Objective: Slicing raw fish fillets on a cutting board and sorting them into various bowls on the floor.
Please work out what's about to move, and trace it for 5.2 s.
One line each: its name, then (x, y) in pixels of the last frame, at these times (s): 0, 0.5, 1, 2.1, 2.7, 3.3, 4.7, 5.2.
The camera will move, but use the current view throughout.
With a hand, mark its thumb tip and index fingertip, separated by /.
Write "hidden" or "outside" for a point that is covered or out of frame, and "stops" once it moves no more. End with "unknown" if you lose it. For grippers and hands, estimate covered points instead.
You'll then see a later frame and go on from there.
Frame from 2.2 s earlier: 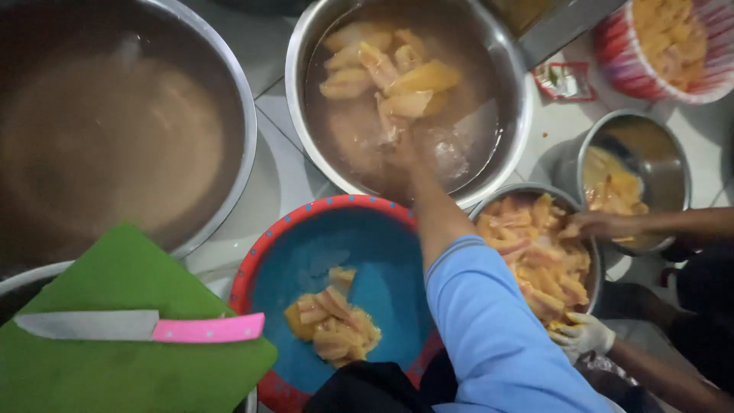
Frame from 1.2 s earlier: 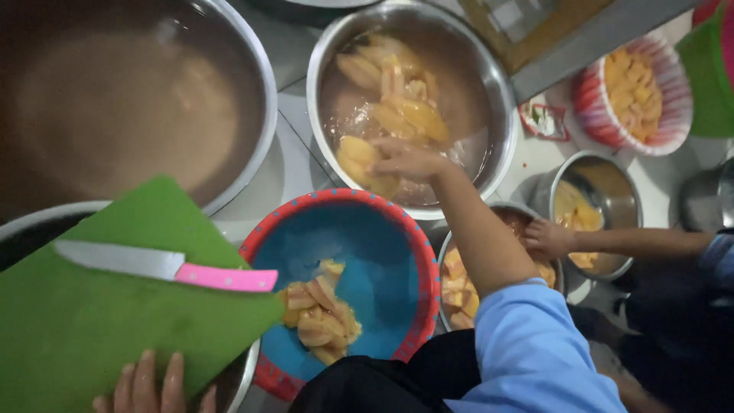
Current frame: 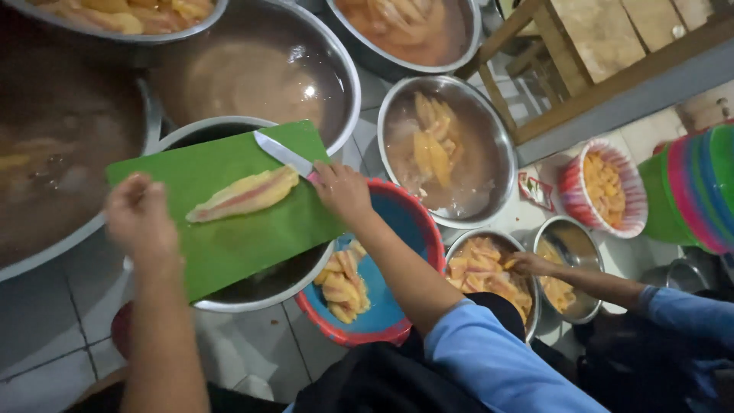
pink-handled knife: (294, 161) (282, 202) (269, 209) (311, 163) stops
pale slim fish fillet: (243, 195) (264, 194) (262, 195) (267, 196) (262, 207) (293, 229) hidden hidden
left hand: (155, 191)/(139, 179) (255, 218)/(240, 203) (263, 222)/(243, 202) (267, 220)/(263, 214) (257, 209)/(241, 205) (286, 228)/(272, 222) (237, 302)/(213, 261) (172, 244)/(187, 266)
right hand: (317, 180)/(320, 163) (301, 228)/(296, 198) (300, 236)/(280, 211) (276, 186)/(261, 164) (292, 209)/(295, 196) (326, 223)/(325, 210) (390, 236)/(386, 213) (417, 213)/(413, 216)

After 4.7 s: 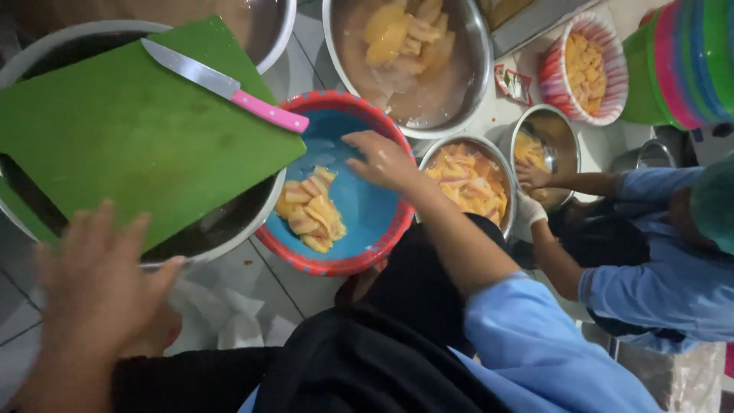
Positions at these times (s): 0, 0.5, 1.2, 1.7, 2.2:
left hand: (176, 267)/(136, 223) (60, 212)/(93, 236) (56, 198)/(63, 233) (174, 216)/(112, 180) (235, 243)/(197, 176)
right hand: (356, 165)/(347, 139) (382, 135)/(379, 139) (377, 119)/(379, 134) (356, 174)/(352, 148) (354, 168)/(350, 147)

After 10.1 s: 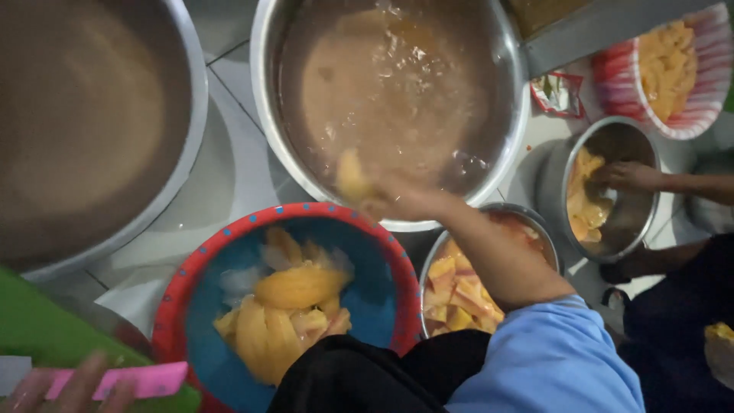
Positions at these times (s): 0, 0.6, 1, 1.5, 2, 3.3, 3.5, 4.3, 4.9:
handful of fish scraps and ice: hidden hidden hidden hidden (392, 145) hidden hidden (358, 232) hidden
left hand: (159, 383)/(174, 341) (325, 193)/(292, 139) (324, 205)/(300, 153) (328, 206)/(304, 159) (329, 204)/(304, 161) (332, 204)/(311, 159) (336, 205)/(316, 159) (364, 254)/(356, 245) (281, 340)/(259, 313)
right hand: (361, 213)/(365, 198) (394, 205)/(387, 192) (433, 102)/(446, 74) (408, 107)/(420, 95) (389, 168)/(386, 160) (438, 103)/(453, 85) (422, 112)/(422, 113) (355, 239)/(355, 227) (283, 323)/(283, 321)

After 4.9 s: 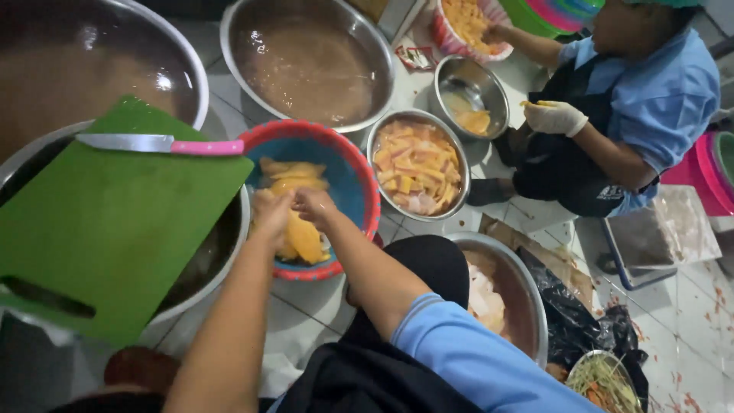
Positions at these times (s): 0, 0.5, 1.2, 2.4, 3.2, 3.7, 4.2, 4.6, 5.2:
large yellow fish fillet with pink stripe: (304, 237) (304, 237) (304, 237) (304, 237) (304, 237) (304, 237) (285, 226) (284, 212) (280, 231)
left hand: (295, 190)/(276, 199) (292, 188)/(297, 190) (293, 181)/(284, 186) (282, 204)/(280, 189) (326, 233)/(329, 226) (323, 231)/(326, 224) (275, 200)/(276, 191) (269, 195)/(250, 185) (271, 224)/(257, 213)
right hand: (293, 188)/(293, 195) (279, 209)/(279, 206) (276, 208)/(275, 195) (363, 175)/(353, 162) (370, 172)/(369, 138) (369, 169)/(362, 139) (365, 177)/(359, 150) (371, 177)/(365, 149) (380, 183)/(377, 150)

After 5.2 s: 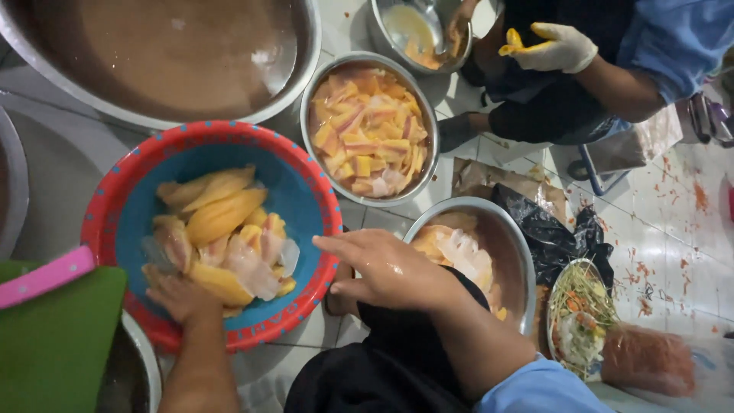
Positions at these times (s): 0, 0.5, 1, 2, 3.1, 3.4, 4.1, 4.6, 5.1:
pink-handled knife: (21, 288) (21, 288) (21, 288) (21, 288) (21, 288) (21, 288) outside (40, 267) (106, 367)
large yellow fish fillet with pink stripe: (219, 283) (211, 281) (211, 280) (115, 367) outside outside outside outside outside
left hand: (203, 283)/(181, 271) (233, 303)/(190, 278) (257, 321)/(234, 317) outside/(122, 379) outside outside outside outside outside
right hand: (335, 292)/(318, 240) (334, 291)/(318, 244) (337, 304)/(319, 255) (253, 206)/(231, 204) outside outside outside (62, 353)/(27, 321) outside

